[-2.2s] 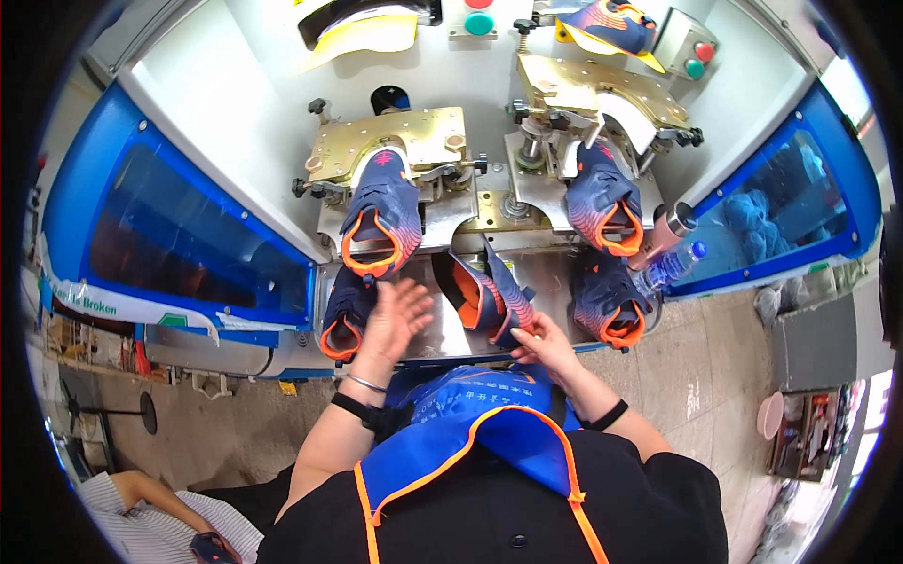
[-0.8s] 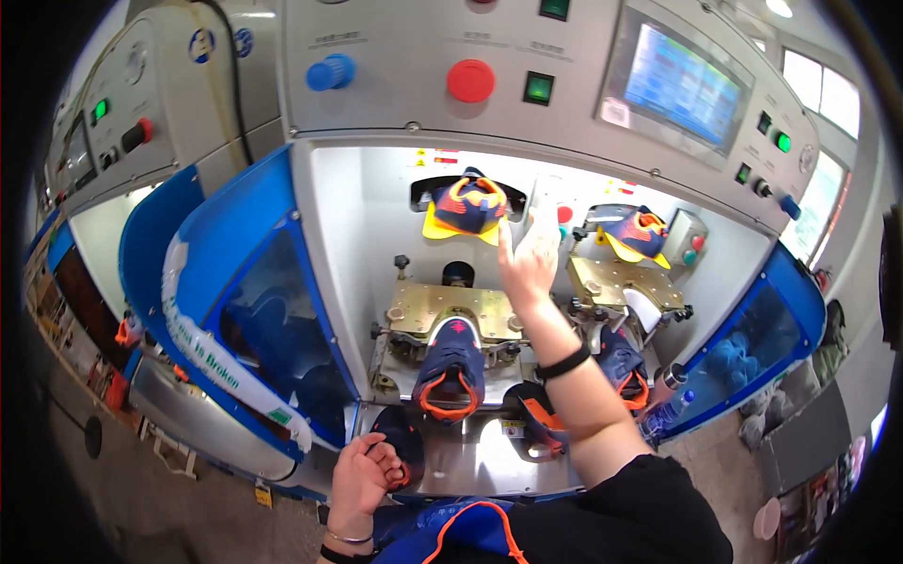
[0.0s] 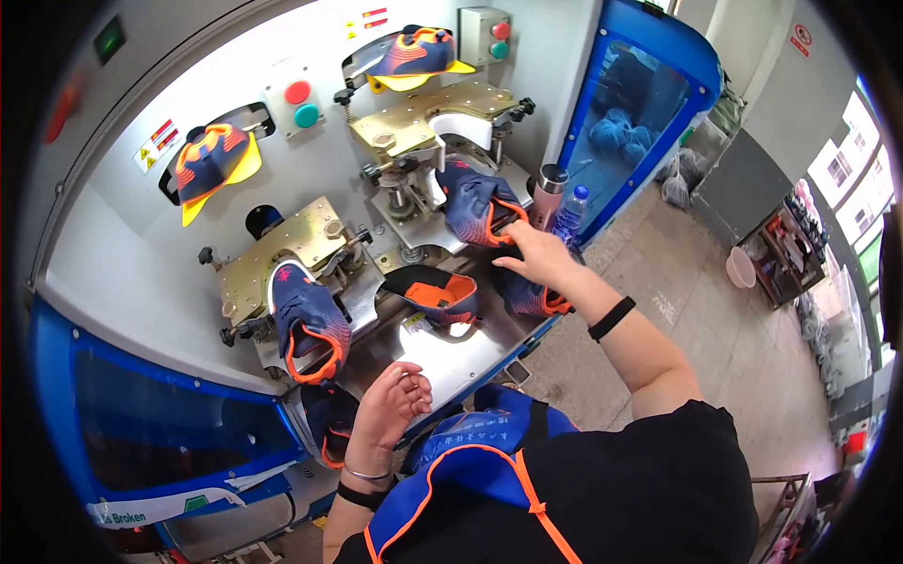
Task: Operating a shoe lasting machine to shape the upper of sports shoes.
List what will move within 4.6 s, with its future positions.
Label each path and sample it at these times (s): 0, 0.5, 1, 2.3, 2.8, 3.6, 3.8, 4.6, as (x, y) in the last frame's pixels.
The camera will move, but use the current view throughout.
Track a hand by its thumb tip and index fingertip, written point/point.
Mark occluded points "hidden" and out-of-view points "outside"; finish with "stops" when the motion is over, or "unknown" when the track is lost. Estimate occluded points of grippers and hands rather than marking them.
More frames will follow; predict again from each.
navy and orange shoe upper: (481, 206) (475, 249) (572, 254) (566, 278) stops
navy and orange shoe upper: (416, 52) (416, 52) (416, 52) (416, 52) (434, 66) (490, 192) stops
left hand: (393, 369)/(415, 370) (441, 335)/(465, 337) (481, 307)/(498, 311) (444, 413)/(457, 407) (470, 384)/(481, 382) (499, 225)/(511, 227) stops
right hand: (497, 261)/(510, 237) (488, 290)/(487, 283) (596, 301)/(606, 287) (492, 15)/(498, 21) (456, 68)/(465, 62) (512, 219)/(505, 178) (506, 223)/(497, 194) (509, 211)/(500, 195)

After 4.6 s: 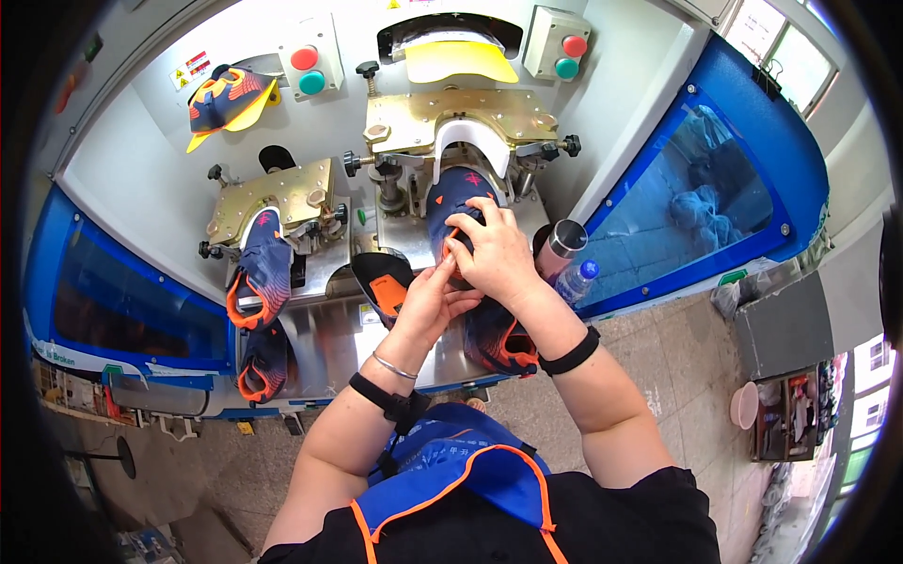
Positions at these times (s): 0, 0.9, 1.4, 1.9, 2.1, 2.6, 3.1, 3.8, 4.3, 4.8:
navy and orange shoe upper: (384, 288) (384, 288) (384, 288) (384, 288) (384, 288) (402, 302) (336, 381) (394, 227) (435, 55) (458, 36)
navy and orange shoe upper: (460, 211) (461, 206) (461, 213) (464, 219) (465, 230) stops
left hand: (448, 255)/(463, 263) (444, 249)/(459, 260) (446, 257)/(463, 273) (453, 277)/(469, 286) (450, 288)/(467, 297) (356, 390)/(373, 396) (247, 433)/(266, 408) (210, 421)/(227, 400) (231, 399)/(240, 396) (232, 427)/(242, 425)
right hand: (454, 244)/(455, 223) (453, 237)/(454, 218) (453, 243)/(459, 220) (463, 260)/(466, 239) (469, 270)/(472, 242) (402, 347)/(411, 332) (351, 442)/(350, 421) (439, 374)/(425, 339) (396, 70)/(432, 54) (535, 41)/(567, 61)

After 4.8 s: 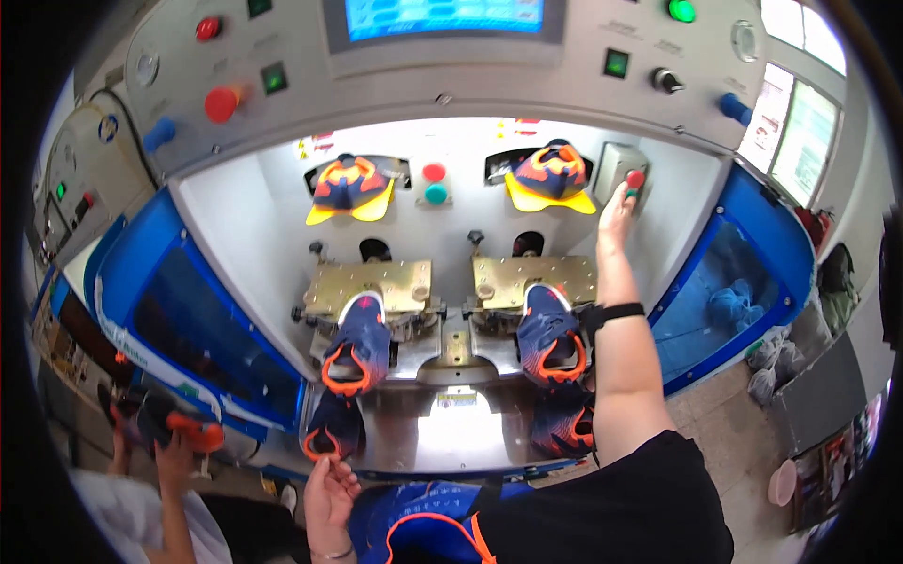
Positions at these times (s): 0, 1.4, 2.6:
navy and orange shoe upper: (333, 427) (379, 422) (583, 392)
left hand: (321, 460)/(332, 459) (368, 456)/(366, 444) (590, 436)/(590, 418)
right hand: (623, 179)/(641, 192) (420, 451)/(425, 446) (605, 397)/(590, 398)

